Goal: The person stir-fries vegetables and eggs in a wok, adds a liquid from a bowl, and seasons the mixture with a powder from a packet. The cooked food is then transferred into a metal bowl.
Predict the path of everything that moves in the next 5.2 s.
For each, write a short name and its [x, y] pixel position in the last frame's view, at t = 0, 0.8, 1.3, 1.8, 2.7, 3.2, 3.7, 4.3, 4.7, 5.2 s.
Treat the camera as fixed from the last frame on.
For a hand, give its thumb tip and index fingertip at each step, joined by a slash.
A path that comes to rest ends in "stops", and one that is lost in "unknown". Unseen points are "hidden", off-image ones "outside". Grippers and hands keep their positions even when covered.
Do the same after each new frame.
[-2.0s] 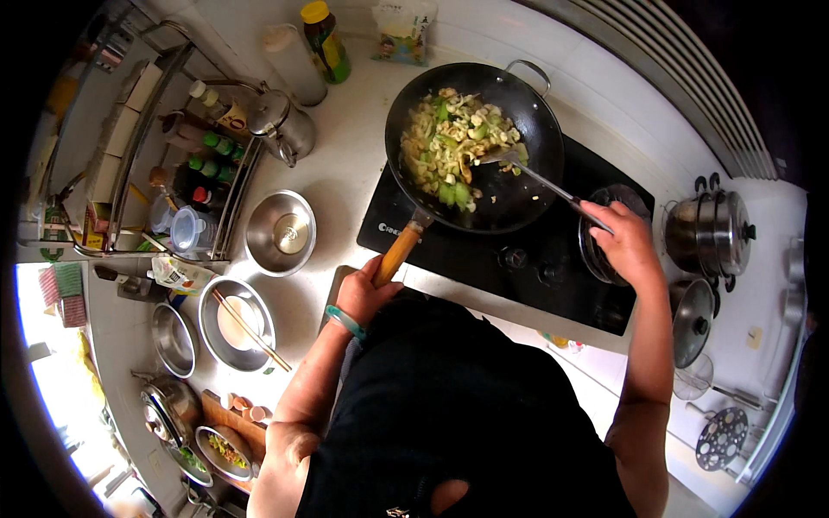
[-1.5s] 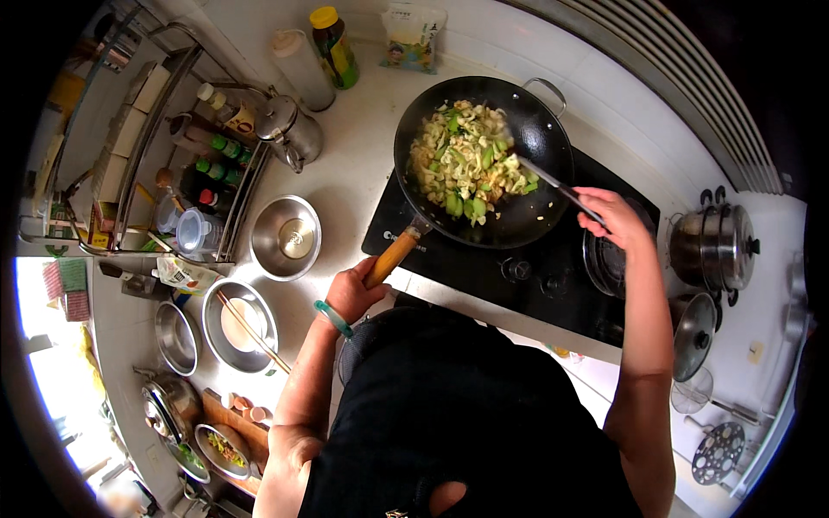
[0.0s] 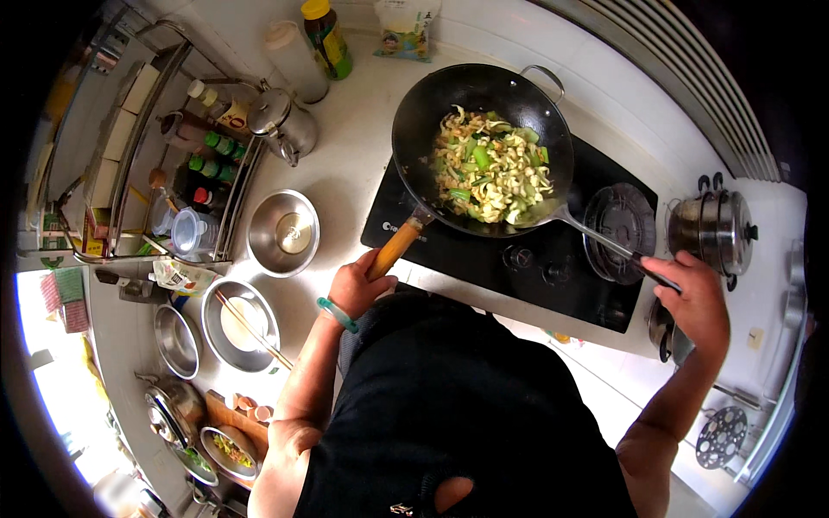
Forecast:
metal spatula with black handle: [596, 236] [547, 188] [532, 124] [576, 208] [544, 170] [486, 173] [578, 180] [544, 210] [569, 153] [596, 204]
right hand: [661, 290]/[649, 255] [589, 218]/[579, 205] [577, 167]/[571, 149] [647, 262]/[632, 226] [590, 217]/[582, 186] [557, 197]/[529, 187] [607, 228]/[605, 200] [601, 255]/[591, 230] [605, 203]/[599, 175] [645, 250]/[636, 222]

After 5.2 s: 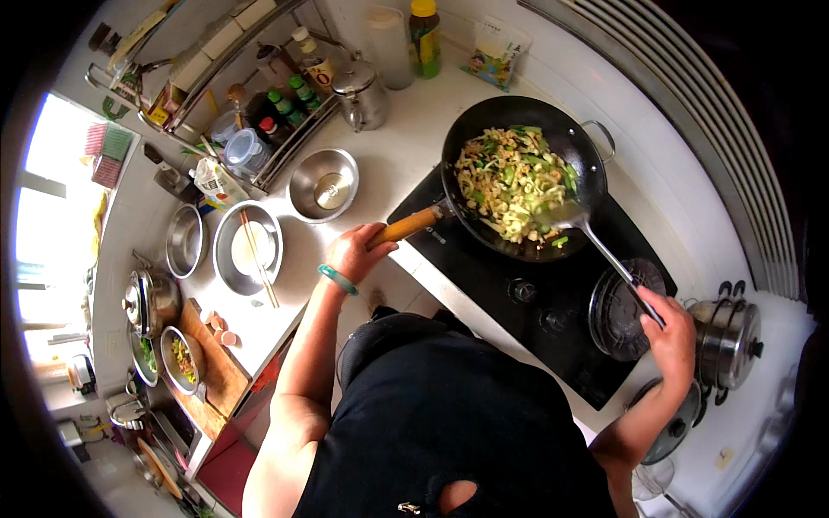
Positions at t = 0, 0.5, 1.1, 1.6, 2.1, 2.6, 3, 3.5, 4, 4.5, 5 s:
metal spatula with black handle: [609, 256] [588, 235] [566, 255] [566, 255] [566, 255] [566, 255] [566, 255] [566, 255] [566, 255] [566, 255] hidden
white spouted seasoning pouch: [220, 184] [220, 184] [220, 184] [207, 182] [243, 202] [275, 254] [280, 252] [274, 262] [323, 234] [319, 226] [470, 204]
small white screw cap: hidden [192, 175] [192, 175] [191, 188] [165, 233] [187, 276] [191, 277] [185, 287] [183, 276] hidden hidden
left hand: [393, 248]/[382, 228] [374, 254]/[365, 223] [203, 185]/[195, 180] [198, 185]/[196, 182] [175, 248]/[170, 232] [193, 289]/[193, 267] [198, 285]/[196, 279] [195, 297]/[189, 282] [192, 276]/[186, 272] [235, 302]/[226, 295] [324, 141]/[368, 126]
right hand: [644, 318]/[642, 286] [614, 300]/[624, 265] [425, 241]/[417, 225] [324, 250]/[316, 236] [277, 242]/[271, 203] [318, 275]/[306, 242] [320, 283]/[303, 247] [319, 296]/[299, 262] [322, 280]/[314, 255] [317, 269]/[312, 253] [473, 251]/[485, 213]

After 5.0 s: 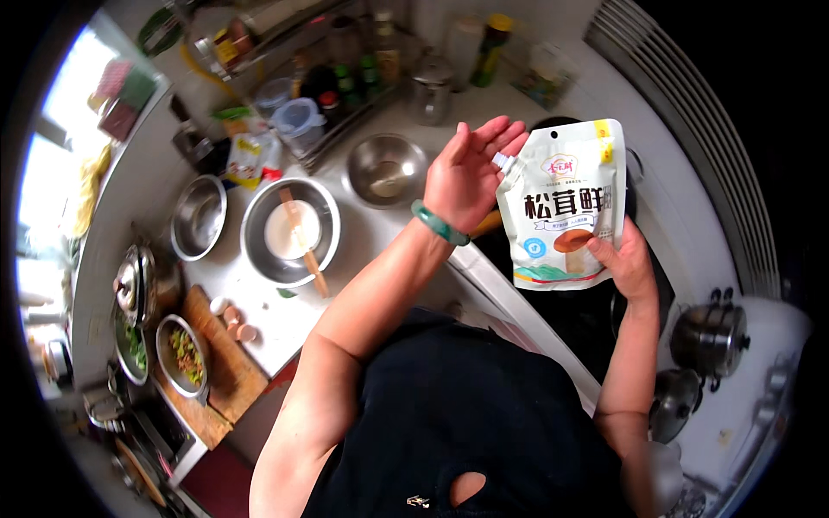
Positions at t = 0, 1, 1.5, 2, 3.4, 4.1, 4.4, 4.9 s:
white spouted seasoning pouch: [563, 205] [629, 239] [636, 246] [636, 253] [633, 261] [663, 278] [661, 279] [662, 269]
left hand: [457, 123]/[503, 122] [569, 170]/[599, 177] [574, 178]/[603, 185] [580, 181]/[608, 189] [581, 183]/[609, 190] [550, 159]/[550, 160] [582, 144]/[584, 142] [600, 146]/[605, 144]
right hand: [587, 240]/[586, 213] [654, 257]/[654, 240] [658, 263]/[660, 251] [661, 270]/[661, 254] [654, 282]/[654, 264] [669, 304]/[674, 288] [668, 306]/[672, 291] [668, 299]/[672, 281]

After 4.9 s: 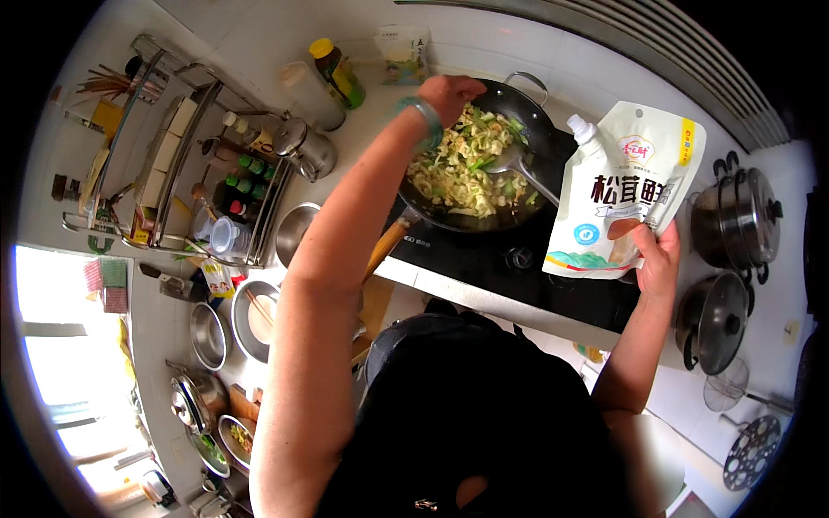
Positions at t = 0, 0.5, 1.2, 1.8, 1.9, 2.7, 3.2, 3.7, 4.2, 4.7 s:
white spouted seasoning pouch: [622, 190] [608, 174] [559, 147] [207, 287] [217, 289] [291, 307] [301, 311] stops
small white screw cap: hidden hidden hidden [252, 397] [252, 397] [229, 389] [214, 383] [213, 382] [215, 378] [213, 368]
left hand: [473, 96]/[481, 89] [471, 158]/[480, 132] [468, 207]/[464, 183] [173, 333]/[173, 328] [180, 337]/[180, 332] [294, 379]/[291, 374] [226, 383]/[221, 373] [229, 380]/[221, 373] [225, 375]/[223, 364] [226, 367]/[223, 356]
right hand: [637, 230]/[638, 200] [630, 212]/[625, 187] [535, 196]/[532, 160] [323, 247]/[315, 231] [289, 265]/[279, 250] [243, 340]/[240, 331] [252, 348]/[246, 339] [253, 345]/[249, 337] [255, 342]/[251, 334] [253, 337]/[250, 330]

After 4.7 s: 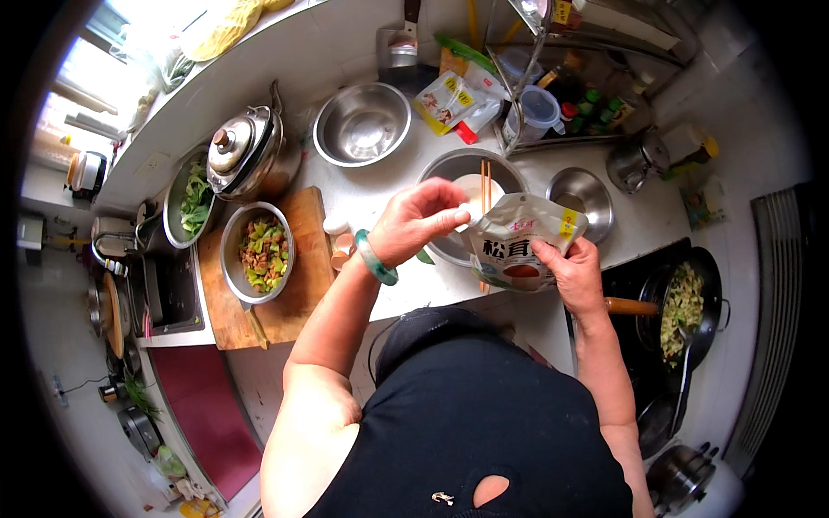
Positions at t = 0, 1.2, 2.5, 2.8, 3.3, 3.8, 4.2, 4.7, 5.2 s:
black wok with wooden handle: [681, 312] [681, 312] [667, 300] stops
metal spatula with black handle: [683, 379] [685, 367] [685, 348] [697, 358] [695, 327] [690, 405] [701, 367] [704, 356] [691, 401]
white spouted seasoning pouch: [521, 242] [474, 109] stops
left hand: [461, 223]/[469, 206] [440, 76]/[440, 76] [605, 310]/[605, 284] [607, 311]/[604, 287] [611, 308]/[603, 291] stops
right hand: [536, 244]/[531, 230] [675, 379]/[697, 366] [688, 374]/[684, 367] [701, 398]/[708, 382] [699, 371]/[705, 351] [691, 453]/[704, 429] [697, 412]/[708, 393] [696, 399]/[706, 380] [694, 444]/[704, 424]

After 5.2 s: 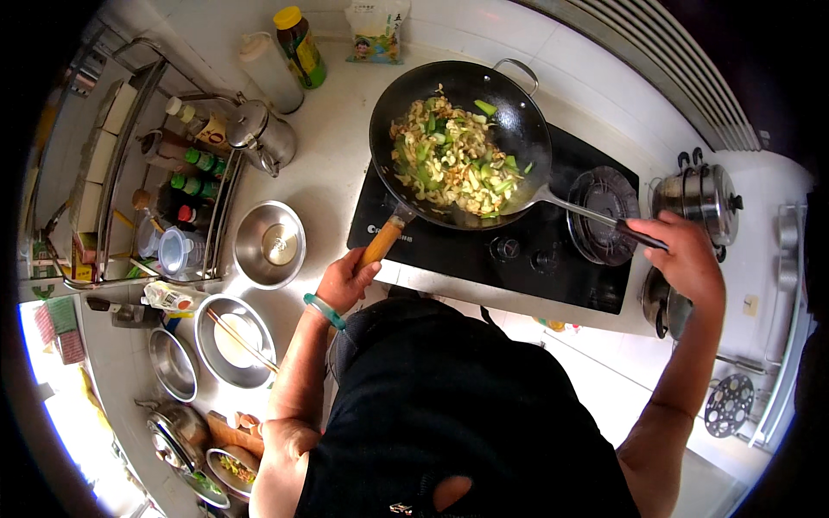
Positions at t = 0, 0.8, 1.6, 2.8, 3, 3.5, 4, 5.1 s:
metal spatula with black handle: [583, 211] [522, 148] [536, 184] [521, 131] [535, 172] [512, 225] [556, 149] [544, 173]
right hand: [644, 251]/[632, 218] [576, 176]/[564, 163] [620, 215]/[593, 186] [560, 173]/[552, 146] [579, 226]/[574, 194] [572, 275]/[564, 243] [601, 203]/[596, 180] [603, 215]/[594, 193]

